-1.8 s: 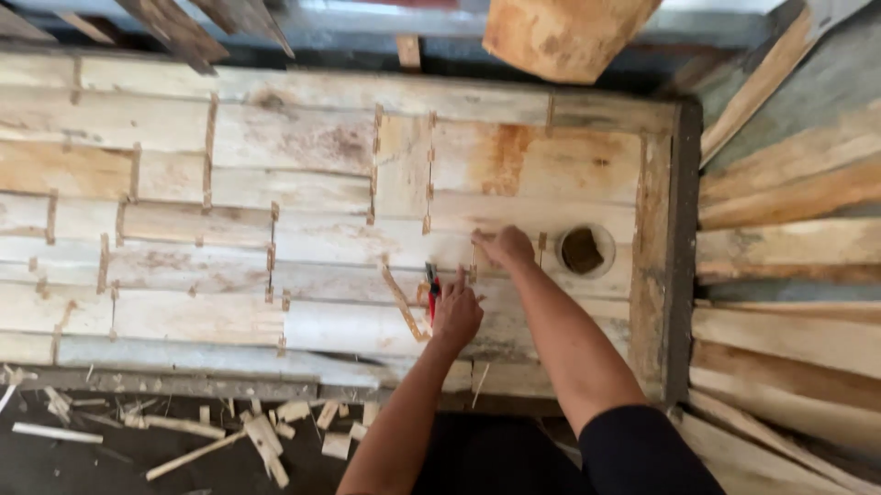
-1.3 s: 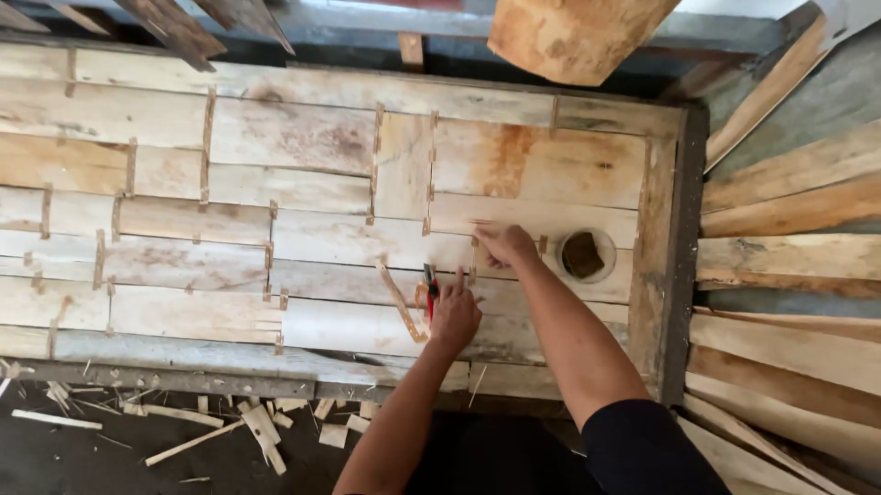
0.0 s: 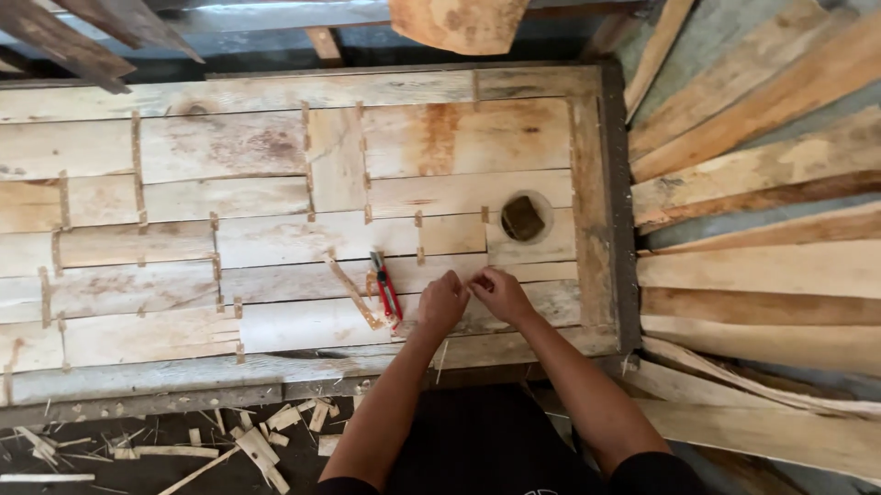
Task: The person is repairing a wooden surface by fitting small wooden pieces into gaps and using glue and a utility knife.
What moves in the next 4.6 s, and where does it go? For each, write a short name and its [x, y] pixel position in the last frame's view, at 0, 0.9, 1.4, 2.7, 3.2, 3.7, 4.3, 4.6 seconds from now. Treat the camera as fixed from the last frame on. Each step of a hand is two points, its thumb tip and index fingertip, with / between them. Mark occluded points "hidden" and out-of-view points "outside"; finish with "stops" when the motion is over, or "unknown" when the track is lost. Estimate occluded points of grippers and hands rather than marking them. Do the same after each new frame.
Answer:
small brown tape piece: [467, 285] [523, 219] hidden [584, 233] [515, 279] [510, 281] [495, 283] [494, 287]
left hand: [465, 288]/[456, 290] [502, 257]/[497, 235] [526, 230]/[522, 206] [484, 271]/[484, 257] [476, 302]/[483, 275] stops
right hand: [470, 286]/[474, 282] [529, 214]/[531, 216] [524, 207]/[529, 210] [591, 226]/[592, 226] [520, 277]/[523, 279] [511, 285]/[516, 283] [499, 283]/[503, 278] [497, 285]/[503, 282]

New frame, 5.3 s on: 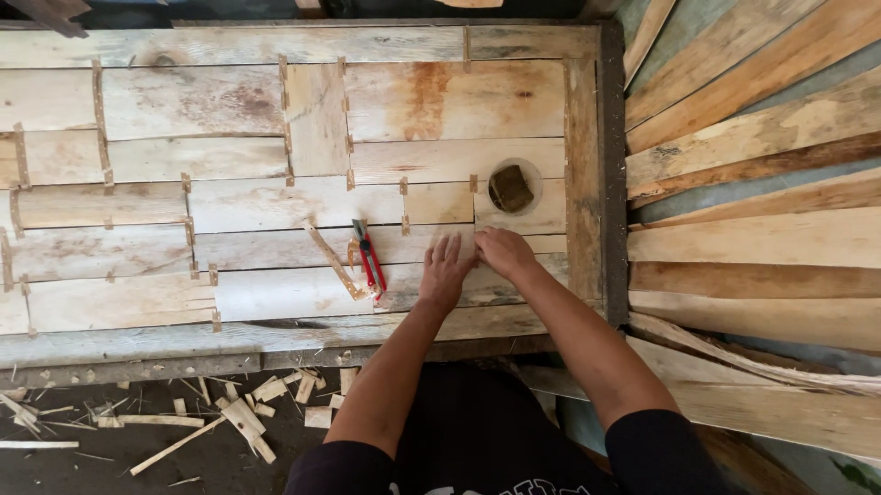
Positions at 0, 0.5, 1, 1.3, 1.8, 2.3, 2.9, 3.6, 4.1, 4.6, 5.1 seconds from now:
left hand: [460, 271]/[477, 256] [459, 272]/[478, 259] [460, 271]/[478, 260] [461, 272]/[478, 260] [459, 271]/[477, 259] [457, 271]/[477, 259] [458, 267]/[465, 255] [460, 267]/[463, 254] stops
right hand: [480, 253]/[484, 246] [478, 251]/[484, 247] [478, 246]/[487, 238] [478, 249]/[490, 247] [476, 245]/[490, 243] [477, 240]/[491, 240] [478, 251]/[494, 243] [475, 269]/[493, 244] [476, 246]/[498, 247] [478, 225]/[485, 222] [473, 214]/[478, 215]

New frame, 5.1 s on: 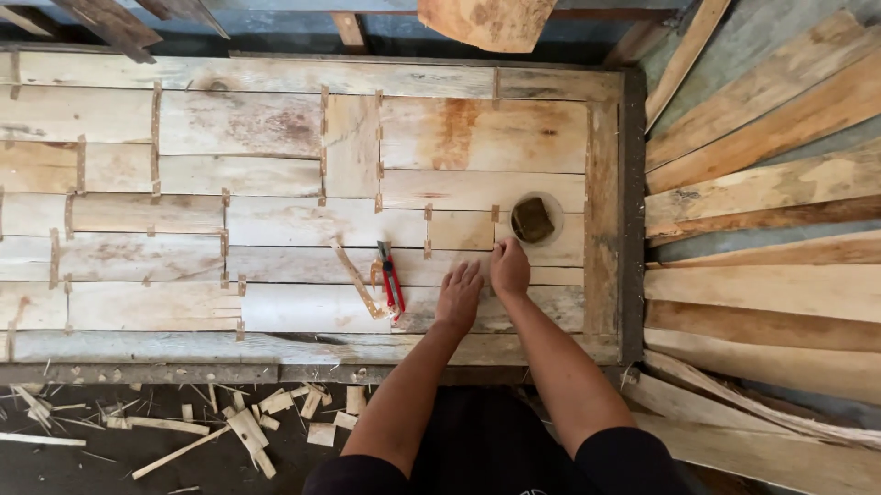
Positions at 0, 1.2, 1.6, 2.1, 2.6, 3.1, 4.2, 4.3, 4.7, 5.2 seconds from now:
long brown paper tape strip: [359, 283] [359, 283] [359, 283] [355, 275] [356, 268] [361, 268] [369, 262] [362, 264] stops
medium brown tape piece: hidden hidden hidden hidden hidden hidden [431, 287] [443, 292] [490, 278] [541, 244]
left hand: [472, 293]/[478, 278] [455, 314]/[471, 286] [462, 318]/[466, 293] [387, 290]/[369, 294] [385, 289]/[382, 292] [385, 301]/[391, 296] [413, 281]/[394, 251] [438, 287]/[428, 273] [486, 285]/[483, 290] [528, 252]/[520, 258]
right hand: [495, 243]/[500, 244] [502, 309]/[507, 289] [496, 309]/[503, 307] [457, 301]/[465, 306] [402, 288]/[404, 273] [392, 302]/[396, 293] [444, 292]/[443, 289] [448, 285]/[451, 285] [495, 271]/[500, 262] [547, 236]/[559, 226]

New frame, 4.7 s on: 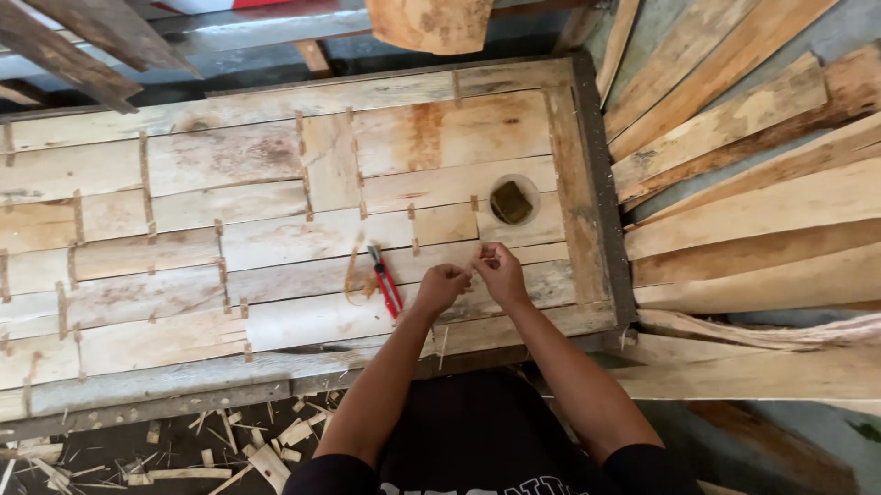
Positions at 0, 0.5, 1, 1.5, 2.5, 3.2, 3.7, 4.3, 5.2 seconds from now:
medium brown tape piece: [471, 265] [513, 226] [510, 198] [527, 184] [523, 187] [514, 211] [513, 227] [505, 251] [485, 268]
left hand: [468, 274]/[467, 279] [503, 236]/[497, 243] [509, 205]/[494, 199] [513, 191]/[503, 182] [519, 197]/[509, 193] [507, 229]/[498, 223] [506, 245]/[500, 240] [496, 271]/[491, 265] [474, 289]/[468, 283]
right hand: [474, 258]/[478, 249] [517, 217]/[527, 207] [516, 201]/[547, 178] [518, 189]/[552, 171] [512, 194]/[544, 185] [537, 175]/[548, 177] [522, 205]/[529, 202] [516, 232]/[520, 227] [498, 249]/[496, 249]

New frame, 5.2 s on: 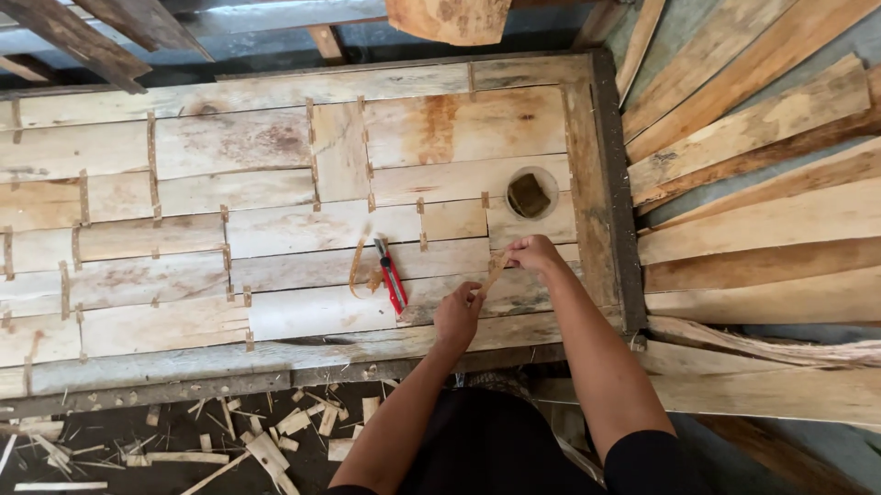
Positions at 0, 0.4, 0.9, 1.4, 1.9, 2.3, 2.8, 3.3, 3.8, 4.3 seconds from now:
medium brown tape piece: [494, 272] [490, 273] [488, 265] [487, 264] [486, 255] stops
left hand: [482, 295]/[477, 288] [481, 296]/[472, 286] [485, 286]/[478, 285] [464, 269]/[474, 239] stops
right hand: [508, 253]/[506, 253] [502, 250]/[502, 252] [492, 242]/[495, 240] [492, 235]/[494, 235] [485, 227]/[488, 225] [484, 225]/[488, 223] [483, 222]/[486, 220] [483, 220]/[487, 220] [482, 221]/[486, 218] [491, 220]/[495, 211]

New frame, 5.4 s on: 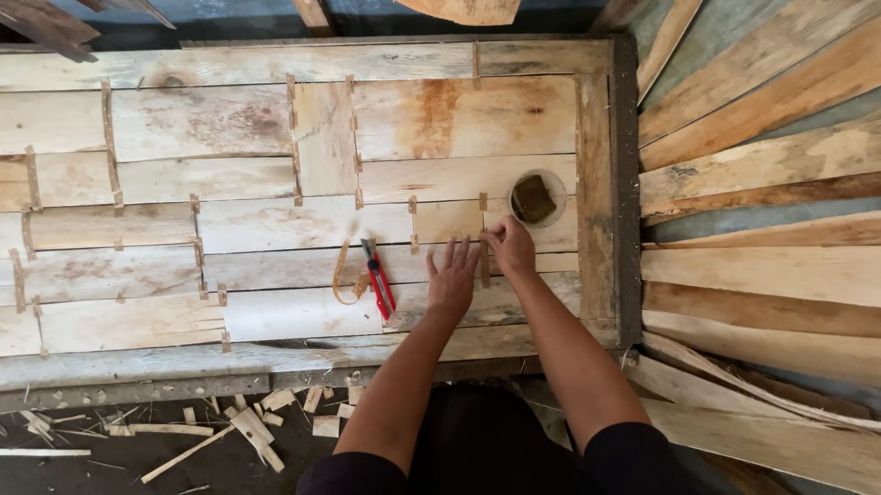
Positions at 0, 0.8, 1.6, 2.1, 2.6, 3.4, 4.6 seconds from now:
left hand: [464, 277]/[477, 245] [463, 277]/[474, 245] [469, 276]/[475, 249] [469, 274]/[476, 248] [466, 274]/[474, 248] [495, 284]/[499, 293] [501, 307]/[496, 309]

